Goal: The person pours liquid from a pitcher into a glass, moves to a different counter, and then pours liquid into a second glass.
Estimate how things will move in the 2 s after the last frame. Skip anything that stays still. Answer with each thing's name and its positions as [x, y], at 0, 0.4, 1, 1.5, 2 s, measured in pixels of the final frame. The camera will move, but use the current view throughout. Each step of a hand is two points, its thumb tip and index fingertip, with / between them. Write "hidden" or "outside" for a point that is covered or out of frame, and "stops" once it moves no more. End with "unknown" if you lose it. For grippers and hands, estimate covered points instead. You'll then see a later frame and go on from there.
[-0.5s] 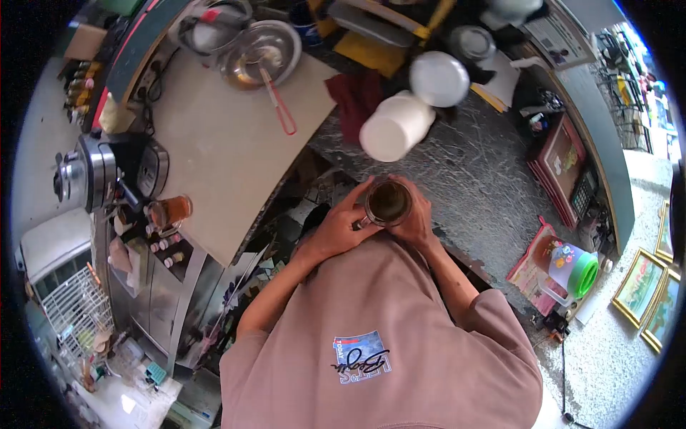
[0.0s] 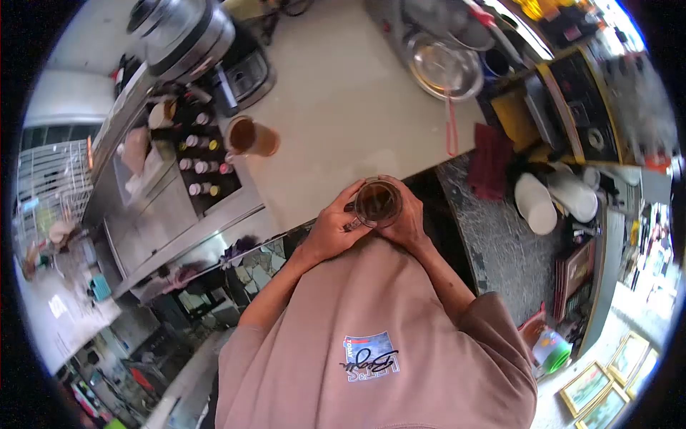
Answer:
glass mug of dark tea: [377, 203] [306, 188] [283, 189] [284, 192] [289, 190]
left hand: [371, 225]/[372, 207] [310, 210]/[308, 196] [289, 210]/[285, 197] [285, 213]/[284, 209] [259, 158]/[231, 142]
right hand: [367, 214]/[382, 179] [309, 198]/[307, 164] [289, 199]/[280, 167] [285, 206]/[276, 169] [295, 199]/[277, 171]

